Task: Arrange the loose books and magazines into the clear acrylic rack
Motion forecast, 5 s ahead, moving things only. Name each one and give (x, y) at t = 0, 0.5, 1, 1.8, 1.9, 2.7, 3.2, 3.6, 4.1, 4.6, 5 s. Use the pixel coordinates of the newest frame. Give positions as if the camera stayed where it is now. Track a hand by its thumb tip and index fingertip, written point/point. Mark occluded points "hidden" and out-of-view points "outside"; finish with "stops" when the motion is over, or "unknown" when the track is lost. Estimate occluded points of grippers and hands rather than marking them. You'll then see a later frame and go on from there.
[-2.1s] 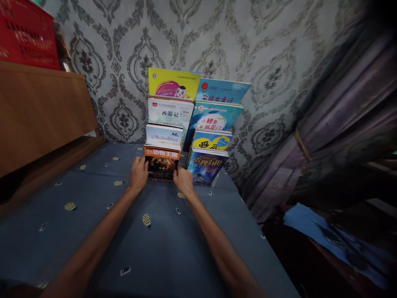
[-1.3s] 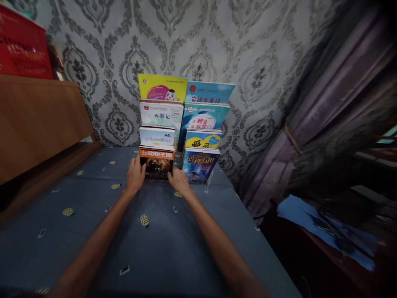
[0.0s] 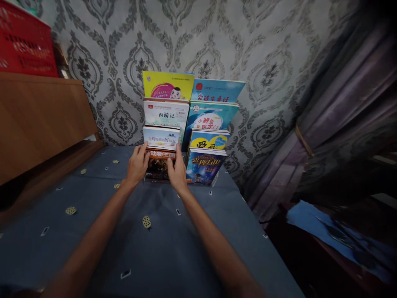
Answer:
left hand: (148, 153)/(148, 142) (145, 152)/(147, 144) (143, 157)/(146, 152) (143, 157)/(142, 143) (143, 156)/(143, 143) (145, 154)/(145, 142) (143, 152)/(146, 147) (144, 153)/(146, 146) (142, 152)/(145, 144) (143, 152)/(147, 142) (143, 152)/(148, 143)
right hand: (171, 159)/(177, 142) (171, 159)/(175, 141) (175, 173)/(172, 168) (175, 172)/(173, 170) (174, 171)/(173, 170) (173, 159)/(176, 145) (170, 157)/(171, 143) stops

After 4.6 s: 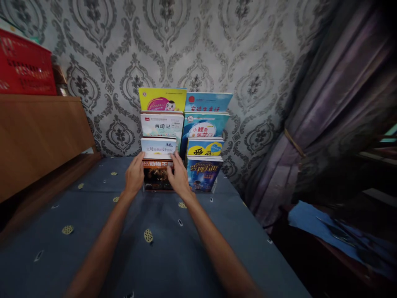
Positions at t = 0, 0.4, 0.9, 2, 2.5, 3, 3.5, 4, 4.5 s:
left hand: (142, 162)/(146, 152) (142, 162)/(146, 153) (144, 160)/(144, 151) (144, 144)/(144, 134) unknown
right hand: (169, 166)/(168, 152) (171, 166)/(169, 152) (170, 164)/(169, 152) (174, 149)/(175, 135) (172, 137)/(179, 125) (172, 135)/(177, 123) (180, 133)/(179, 122) (204, 118)/(202, 109) (209, 119)/(205, 110)

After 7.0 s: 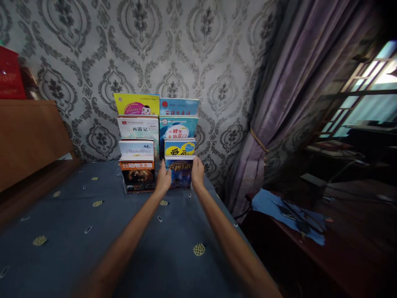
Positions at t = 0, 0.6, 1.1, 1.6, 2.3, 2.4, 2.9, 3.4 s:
left hand: (170, 169)/(165, 156) (171, 168)/(166, 156) (167, 137)/(161, 127) (167, 141)/(163, 133) (165, 130)/(162, 117) (166, 131)/(163, 118) (168, 135)/(165, 124) (167, 135)/(163, 121)
right hand: (195, 158)/(190, 155) (195, 158)/(191, 156) (195, 132)/(195, 127) (172, 121)/(175, 116) (176, 119)/(174, 115) (176, 119)/(175, 115) (189, 120)/(194, 111) (191, 131)/(190, 129)

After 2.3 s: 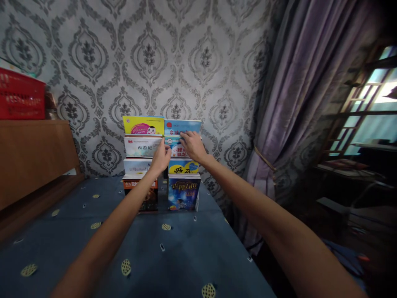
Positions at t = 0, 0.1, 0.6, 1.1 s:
right hand: (180, 139)/(179, 134) (181, 139)/(179, 135) (193, 140)/(198, 131) (195, 150)/(194, 148)

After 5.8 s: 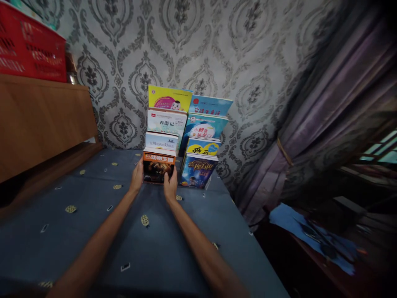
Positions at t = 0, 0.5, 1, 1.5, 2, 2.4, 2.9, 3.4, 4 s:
right hand: (166, 173)/(173, 165) (166, 173)/(173, 165) (169, 165)/(173, 157) (172, 158)/(173, 152) (170, 158)/(173, 152) (170, 159)/(173, 149) (170, 154)/(175, 144) (172, 141)/(177, 133) (170, 137)/(174, 125)

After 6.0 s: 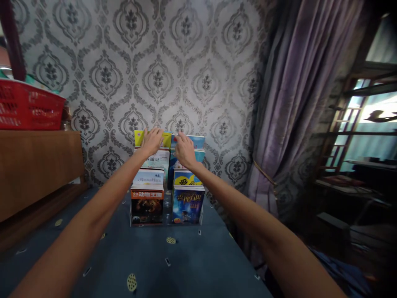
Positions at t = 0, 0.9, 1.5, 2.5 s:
left hand: (162, 138)/(165, 132) (163, 132)/(164, 135) (163, 132)/(165, 135) (131, 175)/(135, 167)
right hand: (177, 145)/(173, 137) (181, 142)/(175, 137) (180, 141)/(175, 136) (155, 235)/(143, 235)

